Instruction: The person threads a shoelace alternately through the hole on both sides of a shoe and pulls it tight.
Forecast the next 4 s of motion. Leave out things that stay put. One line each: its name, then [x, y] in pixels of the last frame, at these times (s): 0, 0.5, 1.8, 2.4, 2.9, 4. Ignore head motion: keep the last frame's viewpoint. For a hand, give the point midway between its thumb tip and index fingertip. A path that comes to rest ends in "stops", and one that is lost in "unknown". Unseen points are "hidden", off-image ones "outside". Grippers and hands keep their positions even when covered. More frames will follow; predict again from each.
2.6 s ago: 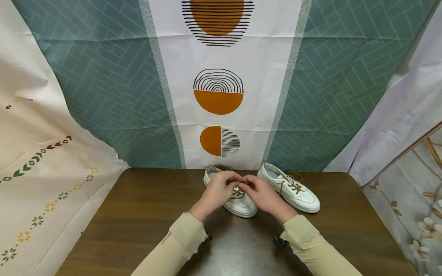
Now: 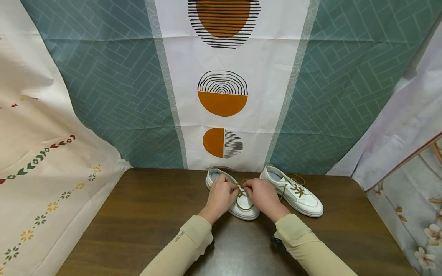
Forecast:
left hand: [236, 190] [236, 189] [229, 187] [226, 181] [233, 177] [222, 175]
right hand: [242, 188] [243, 188] [245, 196] [243, 201] [241, 208] [242, 207]

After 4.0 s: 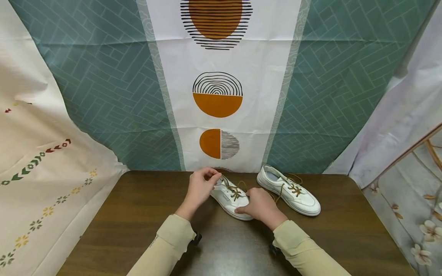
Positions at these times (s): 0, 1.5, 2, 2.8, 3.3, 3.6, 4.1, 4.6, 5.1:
left hand: [218, 175] [223, 184] [224, 188] [224, 195] [219, 191] [221, 197] [227, 202] [224, 201] [222, 199]
right hand: [239, 208] [241, 189] [251, 169] [247, 165] [256, 158] [252, 170] [231, 197] [231, 202] [232, 203]

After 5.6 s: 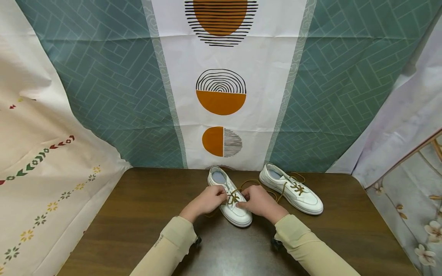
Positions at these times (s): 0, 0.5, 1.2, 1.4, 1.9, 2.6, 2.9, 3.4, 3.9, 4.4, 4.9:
left hand: [224, 198] [222, 193] [222, 193] [222, 192] [221, 197] [220, 199] [219, 196] [207, 192] [237, 168] [226, 178] [218, 177]
right hand: [237, 204] [237, 204] [234, 196] [234, 195] [233, 190] [241, 173] [246, 177] [264, 152] [240, 170] [255, 160] [263, 161]

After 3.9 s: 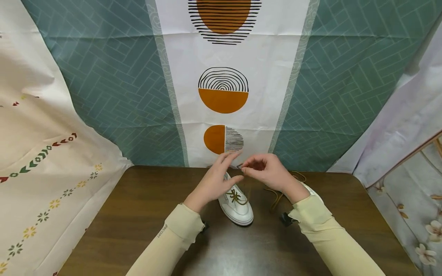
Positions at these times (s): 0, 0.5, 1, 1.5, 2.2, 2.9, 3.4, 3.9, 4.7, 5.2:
left hand: [239, 166] [227, 177] [220, 176] [228, 175] [235, 180] [225, 182] [229, 184] [230, 189] stops
right hand: [242, 169] [257, 159] [265, 159] [246, 164] [234, 182] [239, 183] [237, 187] stops

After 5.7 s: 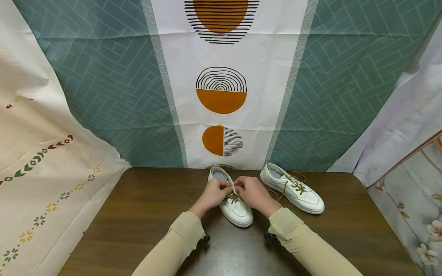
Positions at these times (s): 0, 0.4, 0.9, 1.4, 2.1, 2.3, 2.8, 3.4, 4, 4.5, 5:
brown shoelace: [234, 197] [233, 197] [234, 197] [234, 197] [233, 196] [233, 196] [233, 197] [233, 196] [224, 196] stops
left hand: [230, 189] [221, 173] [225, 187] [217, 171] [191, 158] [183, 157] [182, 165] [196, 179] [201, 205] [199, 204] [204, 191]
right hand: [233, 187] [234, 189] [239, 189] [248, 190] [240, 196] [239, 196] [238, 198] [238, 195] [225, 199] [229, 189] [229, 191]

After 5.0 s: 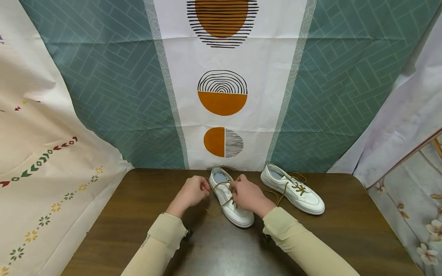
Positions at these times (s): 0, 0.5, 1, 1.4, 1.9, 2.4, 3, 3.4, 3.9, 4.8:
left hand: [206, 192] [219, 187] [222, 195] [223, 194] [225, 190] [224, 192] [224, 192] [224, 192] [223, 192] [201, 180]
right hand: [230, 192] [229, 195] [229, 195] [228, 193] [228, 195] [229, 188] [233, 171] [228, 181] [235, 189] [244, 189]

